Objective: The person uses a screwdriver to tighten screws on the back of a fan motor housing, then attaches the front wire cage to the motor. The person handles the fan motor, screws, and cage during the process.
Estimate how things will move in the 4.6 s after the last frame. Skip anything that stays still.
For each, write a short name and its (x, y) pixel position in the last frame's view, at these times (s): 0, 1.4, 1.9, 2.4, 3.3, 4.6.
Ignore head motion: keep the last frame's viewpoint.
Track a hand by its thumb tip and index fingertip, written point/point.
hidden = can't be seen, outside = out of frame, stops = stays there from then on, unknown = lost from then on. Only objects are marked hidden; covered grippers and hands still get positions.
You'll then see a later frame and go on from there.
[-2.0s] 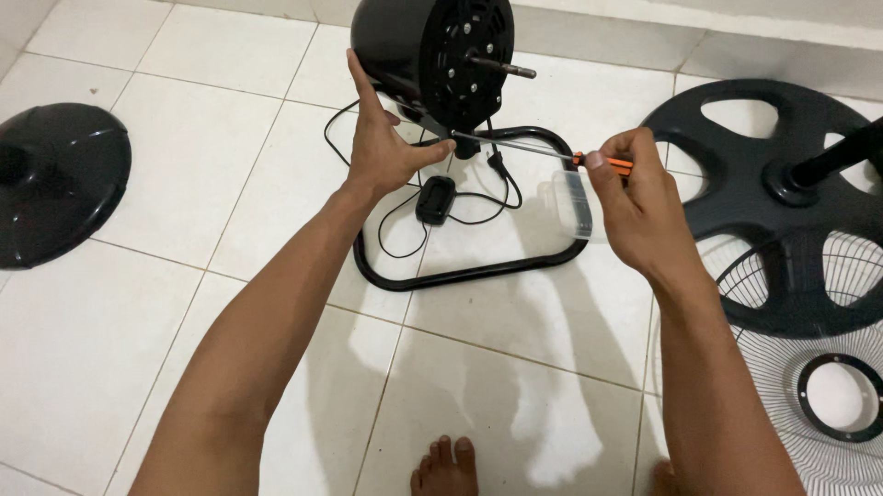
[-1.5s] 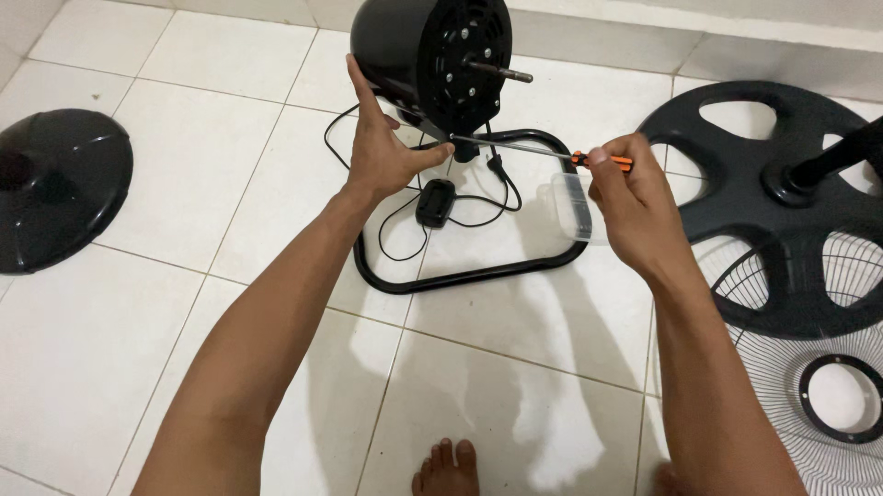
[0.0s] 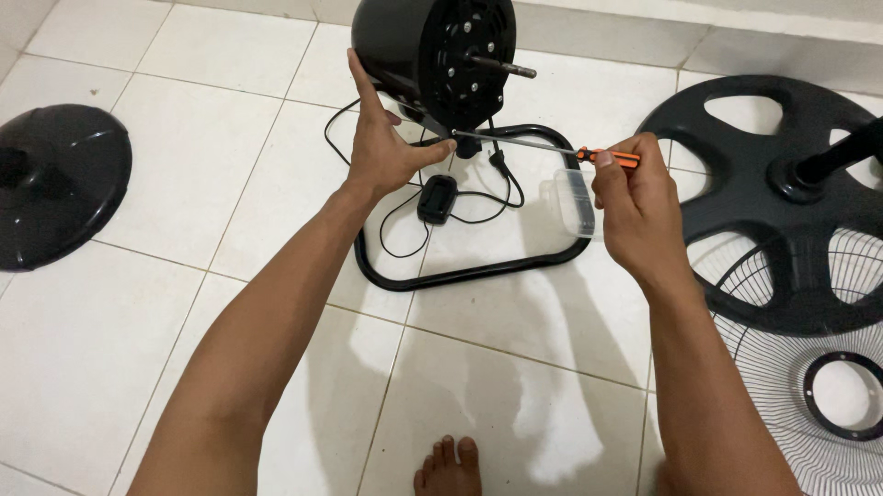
orange-handled screwdriver: (556, 149) (641, 125) (700, 119) (630, 195) outside (854, 188)
round black wire fan cage: (846, 395) (846, 395) (846, 395) (846, 395) (846, 395) (819, 227)
black fan motor on tubular stand: (441, 61) (452, 58) (492, 65) stops
left hand: (455, 145)/(346, 50) (422, 108)/(320, 30) (395, 73)/(353, 37) (579, 173)/(551, 202) (782, 215)/(713, 172) (627, 29)/(624, 16)
right hand: (604, 149)/(608, 170) (709, 132)/(700, 170) (758, 145)/(731, 165) (664, 198)/(652, 208) outside (845, 212)/(850, 211)

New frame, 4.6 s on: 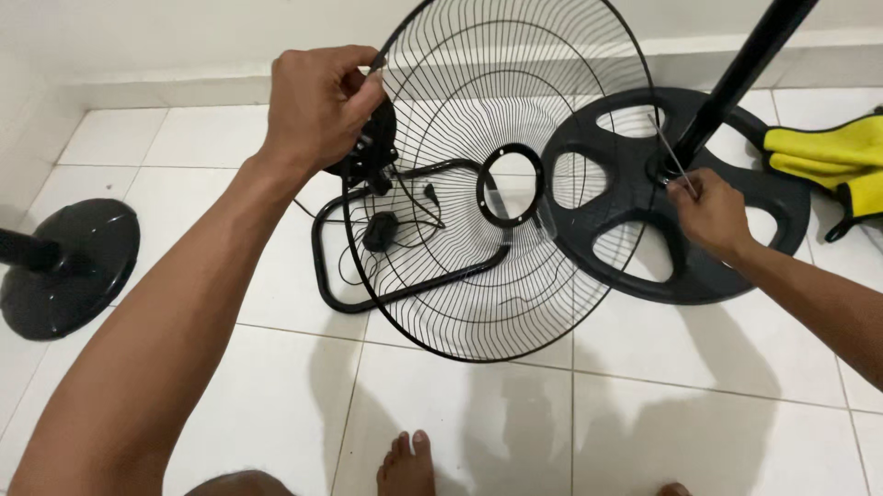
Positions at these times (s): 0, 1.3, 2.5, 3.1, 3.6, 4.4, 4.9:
orange-handled screwdriver: (677, 165) outside outside outside (530, 52) (516, 33) (515, 26)
round black wire fan cage: (510, 185) (357, 128) (344, 77) (332, 81) (346, 88) stops
left hand: (378, 72)/(380, 63) (149, 35)/(170, 32) (173, 133)/(200, 134) (178, 108)/(201, 112) (161, 104)/(187, 107) stops
right hand: (672, 185)/(684, 185) outside (514, 2)/(507, 1) outside (512, 64)/(525, 44) (514, 55)/(512, 35) (513, 48)/(513, 30)

